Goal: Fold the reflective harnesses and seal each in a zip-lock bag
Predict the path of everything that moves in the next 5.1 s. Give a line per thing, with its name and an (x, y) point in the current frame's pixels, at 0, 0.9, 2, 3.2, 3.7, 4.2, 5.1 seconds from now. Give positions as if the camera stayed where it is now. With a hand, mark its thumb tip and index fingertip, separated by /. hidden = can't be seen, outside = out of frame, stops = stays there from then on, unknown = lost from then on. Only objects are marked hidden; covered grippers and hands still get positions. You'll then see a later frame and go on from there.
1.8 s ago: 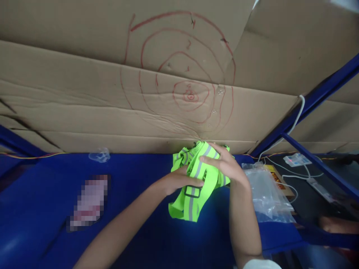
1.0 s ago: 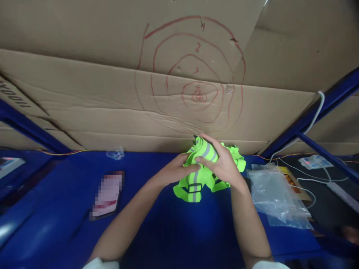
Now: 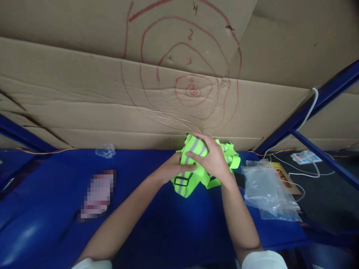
neon green reflective harness: (191, 164) (186, 164) (192, 158) (190, 165) (198, 154) (191, 152) (188, 159)
left hand: (200, 169)/(199, 160) (184, 186)/(185, 183) (200, 176)/(201, 173) (196, 171)/(201, 170) (197, 178)/(201, 167) (197, 164)/(199, 169) (193, 180)/(195, 187)
right hand: (187, 153)/(192, 136) (187, 159)/(182, 154) (197, 142)/(198, 140) (185, 158)/(187, 146) (195, 149)/(198, 153) (195, 138)/(194, 135) (180, 173)/(182, 140)

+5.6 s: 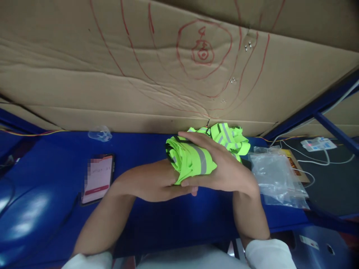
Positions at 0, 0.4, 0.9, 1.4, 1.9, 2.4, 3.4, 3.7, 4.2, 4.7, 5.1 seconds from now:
neon green reflective harness: (191, 159) (194, 138) (197, 140) (201, 136) (326, 147) (294, 181) (325, 222) (264, 207) (238, 192) (242, 188) (253, 180)
clear zip-lock bag: hidden hidden hidden hidden hidden hidden (253, 205) (228, 197) (210, 200) (212, 193) (197, 189)
left hand: (196, 193)/(198, 200) (189, 152)/(186, 156) (193, 154)/(195, 118) (195, 141)/(192, 125) (193, 154)/(195, 144) (181, 181)/(182, 181) (235, 201)/(242, 185) (222, 196)/(219, 181) (207, 189)/(202, 179) (202, 175)/(195, 164) (184, 168)/(177, 154)
right hand: (184, 189)/(176, 137) (188, 145)/(193, 130) (191, 148)/(191, 134) (194, 145)/(197, 131) (311, 154)/(307, 142) (288, 183)/(287, 178) (320, 223)/(312, 206) (267, 216)/(259, 187) (235, 201)/(234, 181) (243, 190)/(236, 186) (256, 178)/(248, 174)

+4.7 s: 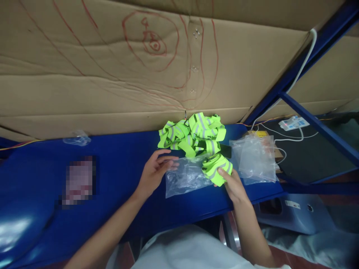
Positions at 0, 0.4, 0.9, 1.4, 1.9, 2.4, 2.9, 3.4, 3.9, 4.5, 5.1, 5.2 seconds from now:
neon green reflective harness: (217, 169) (227, 160) (213, 142) (198, 156) (188, 161) (186, 165) (184, 169) (185, 169) (186, 166) (182, 165) (185, 168) (185, 169)
clear zip-lock bag: (186, 176) (174, 175) (170, 168) (167, 161) (158, 166) (158, 167) (157, 169) (159, 170) (160, 172) (156, 168) (158, 175) (158, 177)
left hand: (175, 161)/(170, 153) (158, 157)/(152, 147) (188, 189)/(191, 161) (185, 176)/(179, 146) (184, 175)/(181, 148) (177, 173)/(177, 146) (178, 172)/(179, 161) (179, 174)/(181, 161) (187, 183)/(182, 160) (182, 177)/(178, 156) (184, 184)/(178, 161) (185, 185)/(179, 165)
right hand: (216, 169)/(213, 168) (227, 157)/(223, 155) (212, 144)/(211, 142) (196, 156)/(196, 154) (185, 166)/(187, 153) (184, 170)/(185, 156) (182, 171)/(182, 160) (181, 174)/(184, 162) (185, 170)/(186, 155) (182, 168)/(181, 158) (187, 168)/(182, 161) (187, 169)/(182, 162)

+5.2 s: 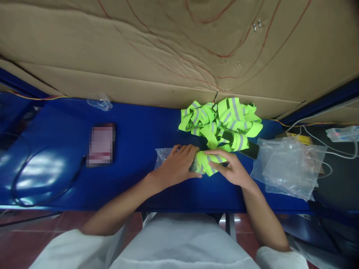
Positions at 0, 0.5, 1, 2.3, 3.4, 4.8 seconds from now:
neon green reflective harness: (207, 162) (204, 170) (206, 160) (182, 187) (184, 182) (183, 183)
clear zip-lock bag: (175, 161) (173, 170) (178, 165) (183, 184) (185, 177) (183, 178)
left hand: (202, 177)/(199, 154) (202, 184)/(195, 165) (207, 176)/(206, 149) (192, 165)/(193, 160) (182, 150)/(183, 154) (185, 155)/(186, 156)
right hand: (209, 163)/(204, 153) (205, 170)/(199, 162) (203, 160)/(206, 149) (204, 168)/(204, 166) (208, 158)/(206, 152) (202, 156)/(204, 159)

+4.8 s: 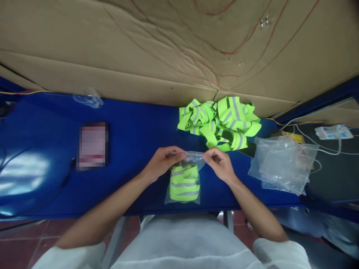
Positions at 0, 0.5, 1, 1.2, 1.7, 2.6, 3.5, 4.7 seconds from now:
neon green reflective harness: (185, 183) (189, 179) (190, 185) (189, 188) (188, 189) (186, 188) (145, 122) (138, 121)
clear zip-lock bag: (185, 178) (188, 173) (190, 179) (189, 185) (188, 187) (186, 184) (146, 117) (136, 118)
clear zip-lock bag: hidden hidden hidden hidden hidden hidden (294, 166) (173, 178)
left hand: (187, 154)/(187, 156) (186, 153)/(188, 153) (192, 159)/(193, 156) (193, 161)/(194, 162) (194, 163)/(194, 163) (181, 159)/(187, 162) (142, 122)/(139, 112) (183, 159)/(183, 153)
right hand: (204, 155)/(206, 158) (203, 156)/(204, 157) (198, 161)/(199, 160) (195, 162)/(195, 162) (195, 163)/(195, 161) (205, 163)/(202, 160) (288, 161)/(296, 152) (198, 162)/(196, 162)

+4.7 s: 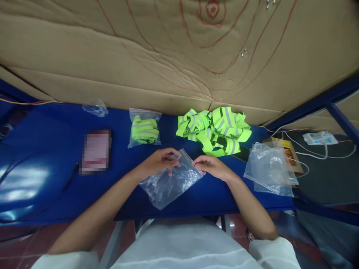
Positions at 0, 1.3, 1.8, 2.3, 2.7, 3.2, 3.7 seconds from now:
clear zip-lock bag: (171, 180) (144, 166) stops
neon green reflective harness: (197, 128) (196, 135) (201, 134) (205, 134) (207, 134) (196, 145) (195, 143)
left hand: (181, 161)/(181, 157) (179, 147)/(180, 140) (194, 137)/(197, 104) (184, 110)/(180, 92) (167, 88)/(173, 83) (180, 128)/(180, 115) (195, 164)/(194, 163)
right hand: (195, 164)/(193, 165) (192, 134)/(197, 114) (201, 118)/(196, 115) (220, 109)/(216, 114) (252, 88)/(241, 94) (216, 112)/(220, 123) (211, 131)/(210, 132)

